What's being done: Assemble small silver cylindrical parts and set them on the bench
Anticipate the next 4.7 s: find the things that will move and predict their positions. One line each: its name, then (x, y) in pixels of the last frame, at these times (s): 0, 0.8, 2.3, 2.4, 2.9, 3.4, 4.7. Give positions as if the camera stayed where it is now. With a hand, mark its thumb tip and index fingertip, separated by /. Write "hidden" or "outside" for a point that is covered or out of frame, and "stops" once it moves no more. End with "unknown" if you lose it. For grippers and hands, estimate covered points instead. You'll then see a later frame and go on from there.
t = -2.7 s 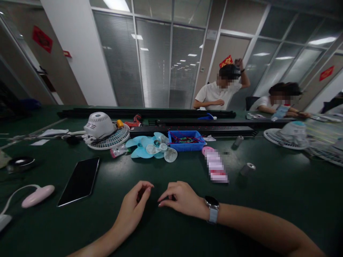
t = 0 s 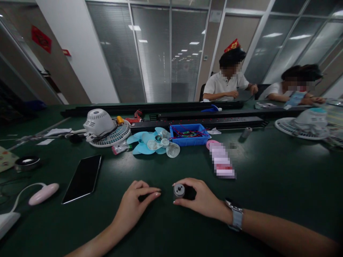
silver metal cylinder: (179, 191) (188, 179) (249, 164) (249, 164) (249, 164) (249, 164) (255, 160)
small dark metal ring: (161, 193) (161, 195) (161, 195) (161, 195) (158, 197) (252, 153) (260, 156)
left hand: (159, 190)/(163, 187) (163, 198)/(163, 186) (154, 185)/(155, 178) stops
right hand: (175, 206)/(173, 187) (188, 171)/(179, 173) (162, 201)/(160, 189) (162, 199)/(159, 191) (159, 201)/(158, 194) (253, 155)/(251, 154) (247, 163)/(252, 155)

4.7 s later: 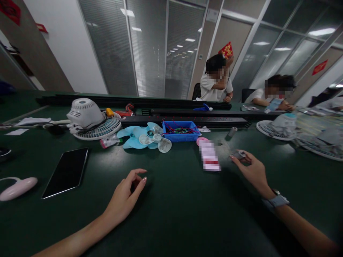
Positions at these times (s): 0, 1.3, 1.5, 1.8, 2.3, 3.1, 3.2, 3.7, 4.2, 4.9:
silver metal cylinder: (237, 156) (172, 181) (170, 181) (170, 181) (229, 153) (235, 158) stops
small dark metal ring: (241, 152) hidden hidden (156, 189) (153, 189) (153, 189) (153, 189) hidden hidden (239, 153)
left hand: (145, 179)/(146, 172) (170, 175)/(172, 173) (154, 178)/(156, 174) (153, 190)/(155, 186) (149, 180)/(152, 176) (144, 178)/(145, 173) stops
right hand: (231, 158)/(235, 151) (166, 194)/(166, 179) (166, 195)/(165, 177) (166, 193)/(164, 177) (222, 156)/(222, 151) (168, 198)/(161, 183) (155, 197)/(150, 184) (211, 154)/(209, 152) (241, 153)/(238, 151) (232, 157)/(235, 151)

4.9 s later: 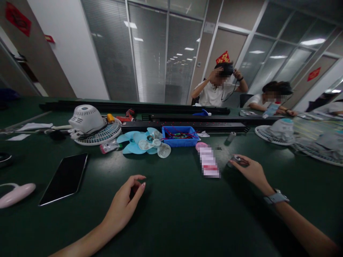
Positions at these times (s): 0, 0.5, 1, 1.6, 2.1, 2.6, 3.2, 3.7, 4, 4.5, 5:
silver metal cylinder: (235, 161) (173, 190) (172, 189) (173, 189) (181, 178) (214, 159) (240, 163) stops
small dark metal ring: (238, 158) (176, 188) (172, 187) (156, 194) (153, 197) (153, 197) (153, 197) (153, 197) (181, 186) (216, 171) (243, 160)
left hand: (144, 185)/(145, 179) (144, 185)/(145, 180) (168, 192)/(170, 180) (154, 194)/(157, 191) (147, 185)/(150, 181) (145, 184)/(148, 180) (144, 183)/(144, 177) stops
right hand: (231, 162)/(234, 156) (171, 201)/(169, 183) (168, 201)/(168, 187) (168, 203)/(168, 186) (180, 176)/(173, 172) (213, 162)/(211, 152) (231, 160)/(235, 148) (151, 204)/(149, 195) (207, 160)/(205, 157) (245, 158)/(243, 157) (237, 164)/(240, 160)

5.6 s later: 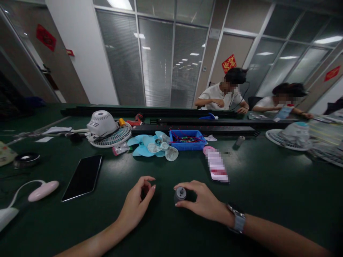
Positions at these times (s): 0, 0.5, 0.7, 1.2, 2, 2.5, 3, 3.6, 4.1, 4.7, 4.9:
silver metal cylinder: (180, 195) (181, 192) (181, 192) (179, 193) (191, 180) (219, 166) (246, 162) stops
small dark metal ring: (182, 191) (172, 194) (169, 195) (160, 197) (158, 197) (158, 197) (158, 197) (158, 197) (201, 180) (240, 164) (250, 160)
left hand: (154, 186)/(155, 181) (180, 192)/(183, 189) (180, 188)/(181, 187) (159, 198)/(160, 196) (150, 183)/(153, 181) (150, 183)/(153, 180) (150, 183)/(152, 180) stops
right hand: (177, 207)/(174, 188) (176, 205)/(174, 191) (176, 206)/(174, 190) (176, 207)/(174, 188) (191, 172)/(183, 175) (217, 169)/(215, 162) (245, 159)/(254, 152) (153, 203)/(153, 194) (251, 155)/(251, 154) (249, 159)/(249, 157) (244, 162)/(246, 158)

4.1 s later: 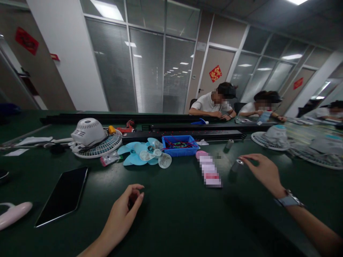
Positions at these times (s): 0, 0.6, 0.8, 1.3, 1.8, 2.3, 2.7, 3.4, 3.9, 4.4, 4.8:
silver metal cylinder: (237, 166) (237, 166) (236, 166) (179, 204) (171, 210) (169, 209) (169, 210) (222, 173) (237, 169) stops
small dark metal ring: (195, 186) (231, 168) (240, 163) (182, 199) (166, 206) (151, 213) (150, 216) (150, 216) (150, 216) (150, 216) hidden
left hand: (143, 193)/(143, 188) (144, 193)/(143, 188) (144, 194)/(143, 189) (143, 196)/(144, 190) (169, 207)/(173, 204) (147, 217)/(151, 212) (146, 208)/(150, 199) (142, 201)/(145, 194) (142, 201)/(144, 194) (140, 199)/(141, 189) (141, 200)/(142, 191)
right hand: (240, 158)/(239, 157) (239, 162)/(238, 160) (234, 165)/(236, 160) (180, 215)/(176, 195) (163, 229)/(164, 211) (165, 229)/(162, 207) (168, 226)/(163, 206) (218, 172)/(215, 165) (234, 169)/(237, 164) (165, 221)/(159, 205) (184, 183)/(182, 179)

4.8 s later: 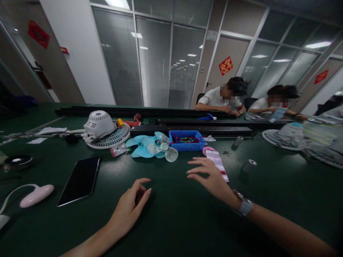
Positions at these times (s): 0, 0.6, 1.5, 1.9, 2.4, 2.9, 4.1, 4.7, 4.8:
silver metal cylinder: (249, 166) (249, 166) (252, 166) (241, 191) (187, 221) (184, 220) (250, 171) (260, 183) (260, 183)
small dark metal ring: hidden hidden (253, 161) (236, 169) (207, 183) (164, 203) (163, 209) stops
left hand: (150, 190)/(151, 182) (150, 190)/(151, 182) (151, 191)/(151, 182) (158, 195)/(157, 185) (180, 210)/(182, 198) (163, 206)/(165, 199) (156, 199)/(154, 189) (150, 195)/(147, 186) (150, 195)/(148, 185)
right hand: (193, 177)/(190, 173) (252, 160)/(251, 160) (246, 166)/(251, 159) (224, 179)/(224, 165) (179, 224)/(178, 196) (179, 226)/(177, 204) (243, 169)/(245, 164) (164, 227)/(162, 207) (162, 219)/(161, 208)

